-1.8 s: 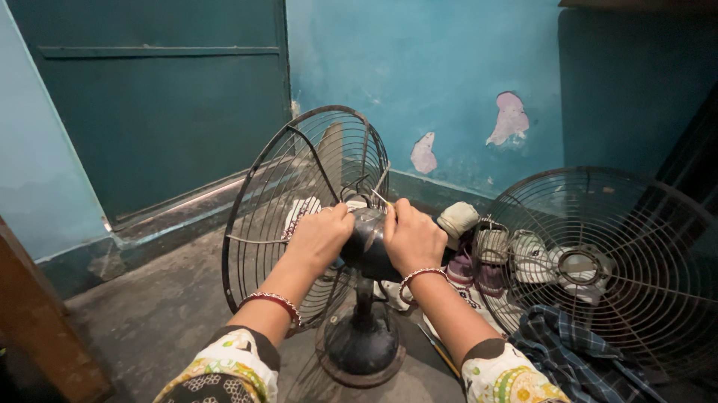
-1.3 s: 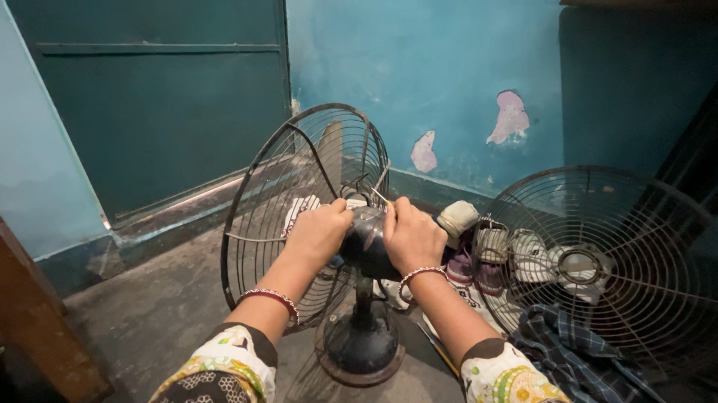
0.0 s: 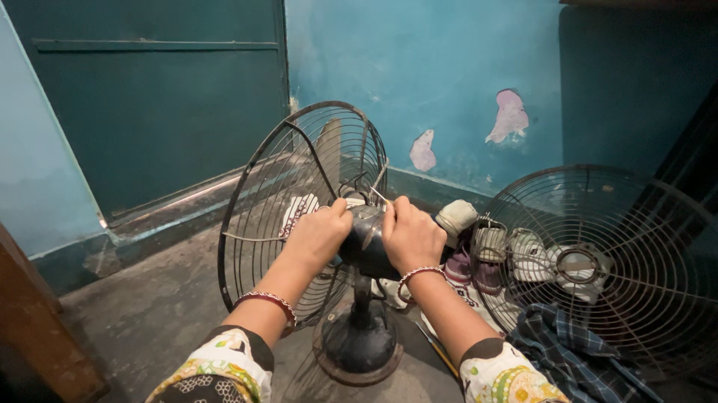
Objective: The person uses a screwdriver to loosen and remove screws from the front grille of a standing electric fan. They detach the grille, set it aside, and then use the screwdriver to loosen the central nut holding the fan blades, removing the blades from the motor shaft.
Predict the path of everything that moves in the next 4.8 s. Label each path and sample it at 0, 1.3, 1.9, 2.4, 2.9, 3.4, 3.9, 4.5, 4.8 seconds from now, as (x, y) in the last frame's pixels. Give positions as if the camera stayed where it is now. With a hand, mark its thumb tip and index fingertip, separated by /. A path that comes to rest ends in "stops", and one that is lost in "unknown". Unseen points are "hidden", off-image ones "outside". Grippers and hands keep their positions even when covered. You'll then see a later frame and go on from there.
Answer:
black table fan: (359, 235) (360, 237) (360, 251) (360, 251) (360, 251) (360, 251) (362, 253) (337, 259) (334, 258)
small yellow screwdriver: (387, 201) (398, 204) (446, 299) outside outside outside stops
left hand: (339, 225)/(342, 224) (344, 232)/(338, 225) (400, 304)/(398, 298) outside outside (400, 259)/(397, 241) (393, 264)/(361, 222) (353, 256)/(324, 227) (351, 258)/(308, 244)
right hand: (388, 204)/(398, 213) (390, 207)/(403, 214) (441, 300)/(436, 304) outside outside (442, 217)/(445, 216) (386, 229)/(387, 244) (362, 235)/(366, 241) (358, 238)/(367, 245)

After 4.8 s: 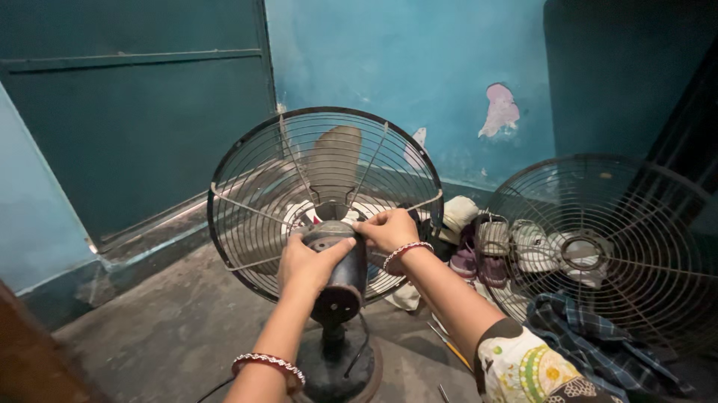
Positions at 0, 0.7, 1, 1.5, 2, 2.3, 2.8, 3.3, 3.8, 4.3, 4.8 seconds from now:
black table fan: (333, 249) (329, 264) (329, 264) (329, 264) (329, 264) (329, 264) (329, 264) (329, 264) (329, 264) (331, 255) (331, 254)
small yellow screwdriver: (444, 396) (444, 396) (444, 396) (444, 396) (444, 396) (444, 396) (444, 396) outside (454, 238) (385, 181) (394, 175)
long green-handled screwdriver: (455, 351) (455, 351) (455, 351) (455, 351) (473, 370) (471, 349) (471, 377) (456, 398) stops
small metal screw: hidden (409, 263) (437, 333) hidden hidden hidden hidden hidden hidden hidden hidden
left hand: (351, 245)/(304, 236) (394, 260)/(385, 229) (423, 328)/(414, 305) (419, 383)/(406, 364) (422, 385)/(412, 370) (432, 341)/(411, 326) (425, 338)/(405, 318) (429, 361)/(414, 340) (382, 239)/(370, 226) (354, 251)/(346, 239) (350, 252)/(348, 239)
right hand: (357, 227)/(366, 234) (408, 279)/(408, 281) (443, 349)/(446, 351) (459, 385)/(460, 380) (475, 379)/(472, 377) (468, 360)/(467, 348) (473, 387)/(470, 371) outside (426, 283)/(418, 276) (375, 252)/(365, 242) (377, 249)/(369, 241)

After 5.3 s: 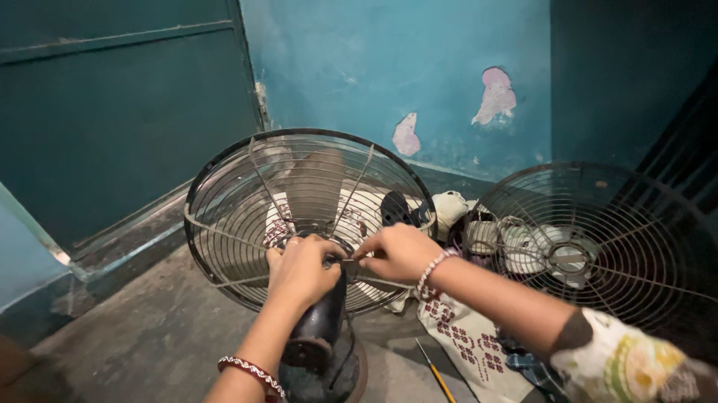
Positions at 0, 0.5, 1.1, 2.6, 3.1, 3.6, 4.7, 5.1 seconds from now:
left hand: (337, 268)/(341, 258) (345, 265)/(347, 258) (343, 271)/(343, 249) (349, 271)/(350, 228) (348, 275)/(353, 226) (351, 276)/(357, 228) (292, 272)/(288, 263) (320, 278)/(292, 266)
right hand: (367, 265)/(358, 259) (360, 255)/(372, 245) (368, 248)/(389, 258) (368, 246)/(381, 257) (375, 257)/(381, 253) (375, 250)/(387, 262) (371, 254)/(374, 255) (373, 261)/(378, 250)

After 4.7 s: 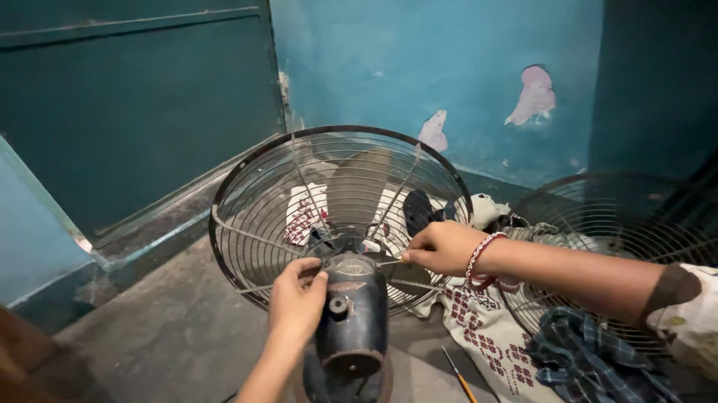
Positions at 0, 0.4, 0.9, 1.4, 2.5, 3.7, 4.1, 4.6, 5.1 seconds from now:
left hand: (321, 272)/(317, 262) (352, 280)/(321, 265) (373, 276)/(350, 255) (388, 281)/(375, 255) (382, 282)/(373, 258) (385, 281)/(372, 263) (378, 272)/(383, 262) (381, 270)/(379, 251) (381, 280)/(373, 241)
right hand: (406, 258)/(407, 258) (409, 265)/(413, 254) (408, 270)/(408, 249) (408, 265)/(406, 255) (401, 263)/(411, 256) (423, 268)/(413, 255) (410, 270)/(415, 259) (406, 255)/(410, 253) (411, 267)/(401, 254)

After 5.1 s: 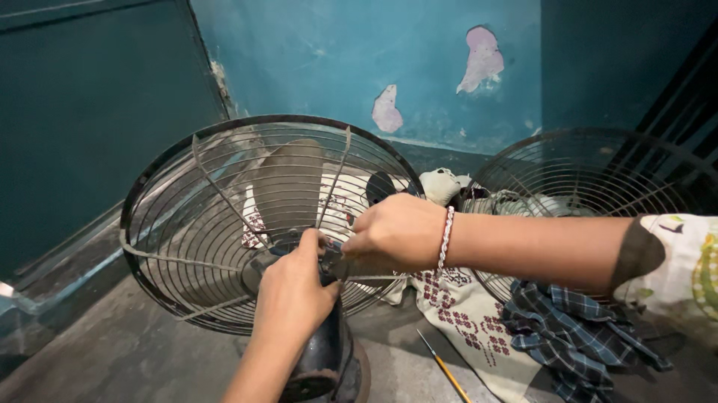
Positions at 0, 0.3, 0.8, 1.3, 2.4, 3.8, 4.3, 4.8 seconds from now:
black table fan: (297, 280) (297, 278) (300, 276) (301, 278) (294, 281) (274, 289) (288, 272) (295, 280)
small yellow screwdriver: (344, 252) (340, 255) (349, 254) (349, 253) (384, 263) outside stops
long green-handled screwdriver: (451, 377) (451, 377) (451, 377) (451, 377) (451, 377) (472, 359) (482, 288) (468, 268)
left hand: (335, 283)/(321, 241) (340, 273)/(329, 253) (333, 272)/(326, 262) (334, 273)/(324, 245) (349, 288)/(346, 263) (440, 361)/(431, 344) (336, 271)/(325, 253) (330, 282)/(315, 264)
right hand: (363, 265)/(352, 253) (368, 261)/(344, 254) (356, 259)/(362, 246) (353, 260)/(367, 250) (376, 263)/(389, 263) (461, 351)/(454, 336) (404, 281)/(380, 264) (386, 280)/(361, 264)

